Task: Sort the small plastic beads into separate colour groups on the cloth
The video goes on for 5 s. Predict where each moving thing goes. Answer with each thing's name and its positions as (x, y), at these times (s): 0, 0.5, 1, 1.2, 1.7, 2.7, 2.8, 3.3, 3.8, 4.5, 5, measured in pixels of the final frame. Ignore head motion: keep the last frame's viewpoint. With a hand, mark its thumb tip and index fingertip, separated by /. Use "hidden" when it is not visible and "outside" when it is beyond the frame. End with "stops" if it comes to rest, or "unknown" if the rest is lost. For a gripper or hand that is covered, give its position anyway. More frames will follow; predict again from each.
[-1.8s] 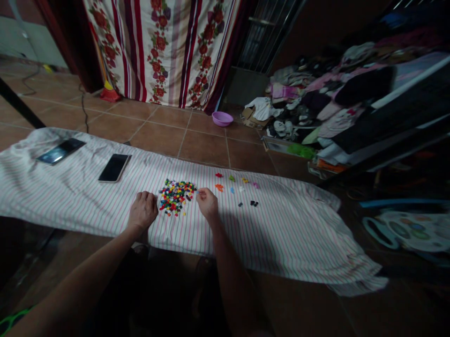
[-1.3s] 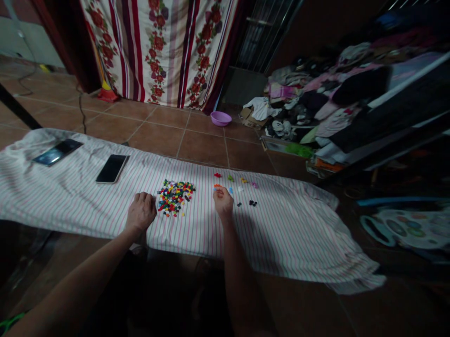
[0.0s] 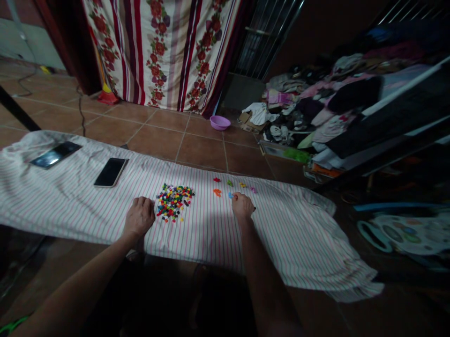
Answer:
yellow bead: (182, 220) (182, 220) (182, 220) (182, 220) (183, 220) (208, 205) (218, 200) (249, 188) (246, 183) (242, 185) (242, 186)
right hand: (236, 198)/(233, 196) (236, 197)/(233, 195) (213, 202)/(210, 200) (191, 217)/(186, 214) (184, 223)/(181, 221) (209, 208)/(206, 205) (218, 203)/(216, 200) (250, 190)/(247, 188) (248, 184)/(244, 182) (244, 187)/(239, 184) (242, 187)/(239, 184)

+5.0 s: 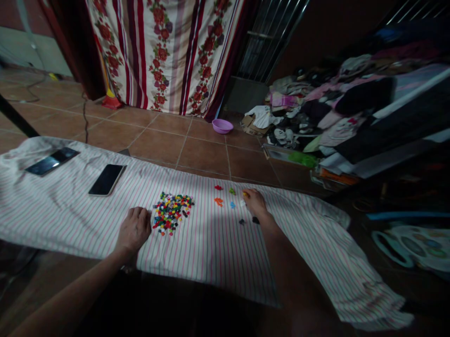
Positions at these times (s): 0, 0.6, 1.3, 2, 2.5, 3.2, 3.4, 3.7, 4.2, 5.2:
yellow bead: hidden hidden hidden hidden hidden hidden hidden hidden (175, 211) (204, 212)
right hand: (245, 196)/(242, 192) (249, 194)/(247, 190) (242, 197)/(240, 193) (243, 195)/(240, 193) (243, 199)/(242, 194) (241, 193)/(237, 189) (214, 201)/(210, 197) (178, 217)/(173, 214) (176, 213)/(170, 211) (204, 217)/(203, 214)

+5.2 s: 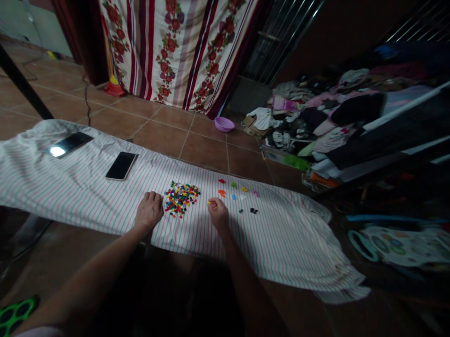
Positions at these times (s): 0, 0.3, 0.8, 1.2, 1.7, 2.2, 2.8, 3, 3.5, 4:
yellow bead: (210, 200) (231, 200) (253, 193) (251, 189) (247, 189) (246, 190) hidden hidden hidden hidden
right hand: (211, 205)/(209, 202) (232, 202)/(230, 200) (255, 195)/(253, 193) (251, 190)/(249, 189) (248, 190)/(246, 189) (249, 190)/(246, 190) (257, 187)/(256, 185) (255, 186)/(254, 184) (198, 191)/(193, 190) (192, 192)/(189, 191)

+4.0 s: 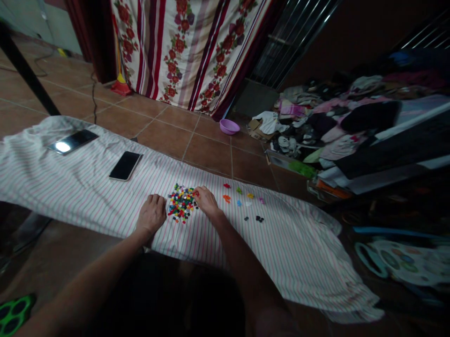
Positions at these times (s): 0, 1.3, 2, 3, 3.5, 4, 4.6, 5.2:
red bead: (195, 193) (234, 186) (229, 184) hidden hidden hidden hidden hidden
light purple bead: hidden hidden hidden hidden (203, 189) (211, 188) (249, 200) (266, 203)
right hand: (197, 196)/(193, 195) (236, 189)/(233, 188) (231, 185)/(228, 186) (215, 188)/(210, 186) (204, 192)/(202, 192) (213, 192)/(209, 189) (251, 203)/(247, 200) (269, 205)/(266, 202)

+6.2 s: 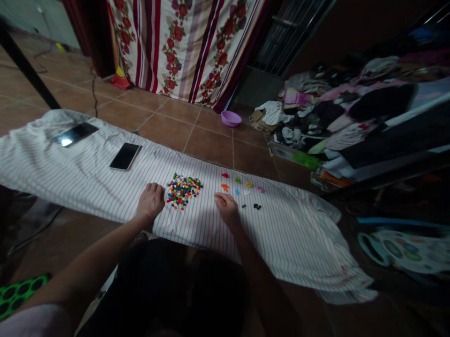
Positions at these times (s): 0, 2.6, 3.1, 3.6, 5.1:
right hand: (219, 199)/(215, 195) (237, 208)/(234, 204) (235, 205)/(232, 203) (237, 206)/(233, 202) (183, 211)/(182, 211)

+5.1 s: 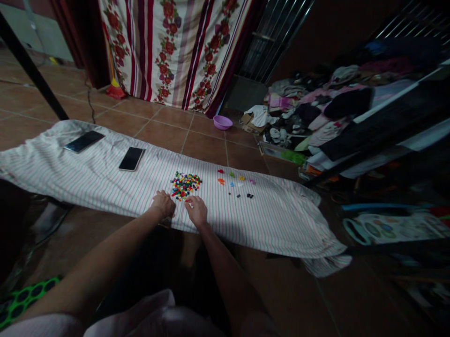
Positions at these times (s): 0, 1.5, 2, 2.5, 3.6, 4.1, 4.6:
red bead: hidden (193, 197) (201, 195) (215, 191) hidden hidden (224, 169)
right hand: (187, 202)/(186, 202) (193, 200)/(190, 199) (203, 198)/(200, 196) (217, 193)/(213, 191) unknown

